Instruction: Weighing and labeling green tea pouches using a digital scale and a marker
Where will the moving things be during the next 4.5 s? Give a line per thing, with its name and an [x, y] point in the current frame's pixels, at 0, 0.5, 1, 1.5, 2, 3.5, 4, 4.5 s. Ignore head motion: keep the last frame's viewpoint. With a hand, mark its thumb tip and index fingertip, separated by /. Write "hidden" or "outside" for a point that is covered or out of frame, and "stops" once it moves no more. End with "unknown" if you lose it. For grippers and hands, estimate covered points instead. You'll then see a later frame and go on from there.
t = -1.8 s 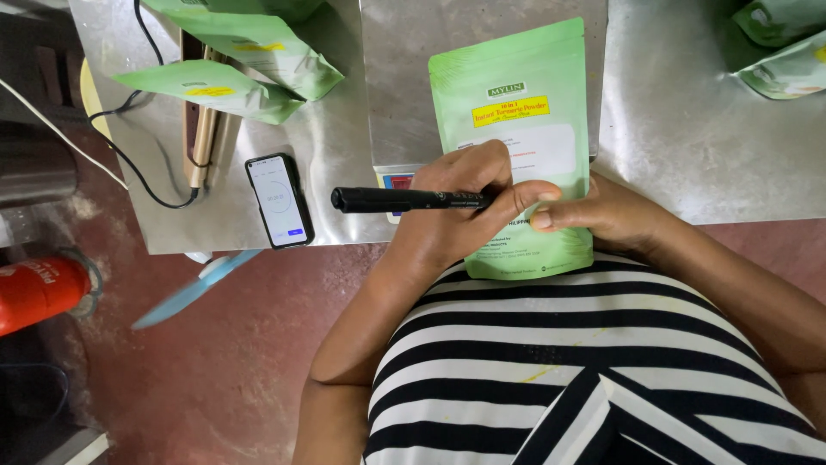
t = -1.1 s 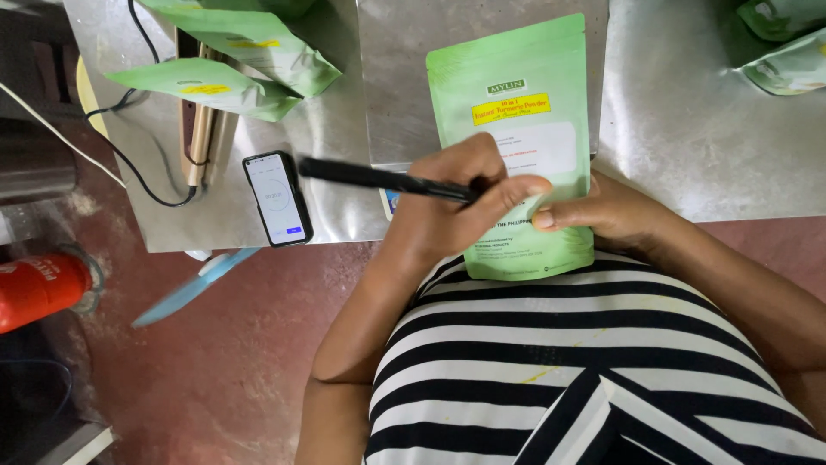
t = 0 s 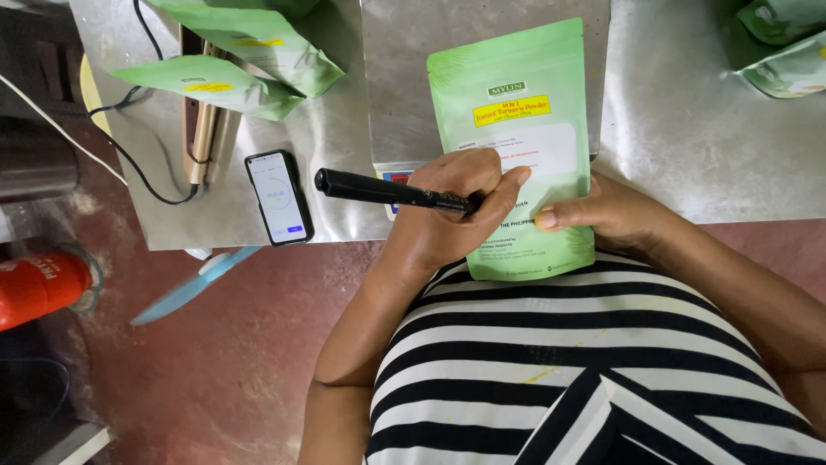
black marker: [395, 194] [394, 190] [393, 192] [398, 198] [399, 203] [418, 215] stops
left hand: [521, 172]/[476, 203] [528, 172]/[478, 202] [533, 173]/[479, 203] [541, 179]/[484, 206] [547, 183]/[484, 203] [553, 181]/[489, 208] [558, 187]/[497, 206] [560, 186]/[496, 204]

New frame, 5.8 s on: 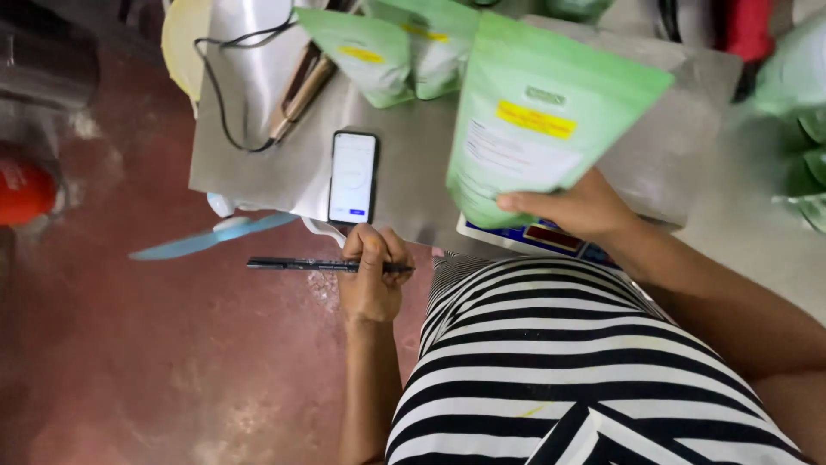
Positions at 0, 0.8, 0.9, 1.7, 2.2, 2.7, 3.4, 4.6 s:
black marker: [329, 265] [273, 266] [277, 261] [423, 207] [558, 194] [561, 197] [578, 180] [562, 199]
green tea pouch: [536, 127] [405, 99] [415, 98] [404, 100] stops
green tea pouch: hidden hidden hidden outside outside outside outside [594, 192]
left hand: [371, 233]/[378, 260] [320, 238]/[326, 261] [326, 234]/[329, 257] [488, 209]/[464, 232] [622, 209]/[581, 226] [620, 206]/[584, 228] [639, 195]/[600, 217] [729, 239]/[661, 234]
right hand: [502, 206]/[498, 140] [417, 131]/[411, 86] [430, 130]/[427, 93] [747, 129]/[744, 114] outside outside outside [611, 261]/[594, 236]

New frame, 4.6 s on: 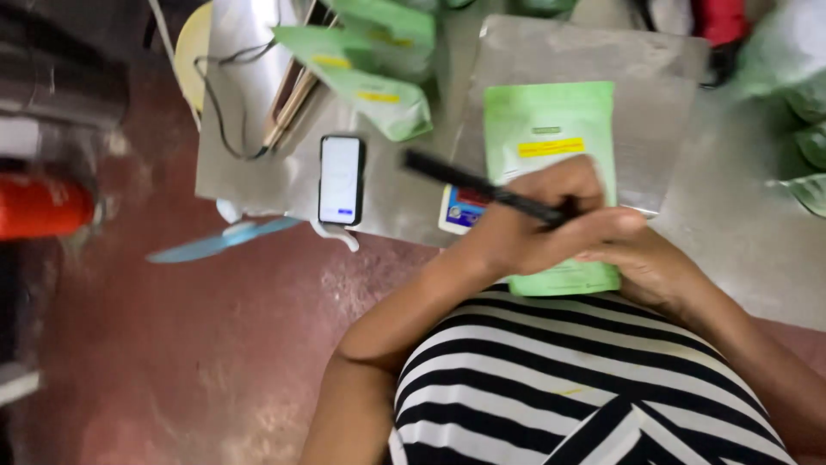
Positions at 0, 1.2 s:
black marker: [484, 189] [453, 167]
left hand: [629, 218]/[580, 218] [571, 187]/[511, 203]
right hand: [573, 251]/[560, 227] [567, 250]/[548, 199]

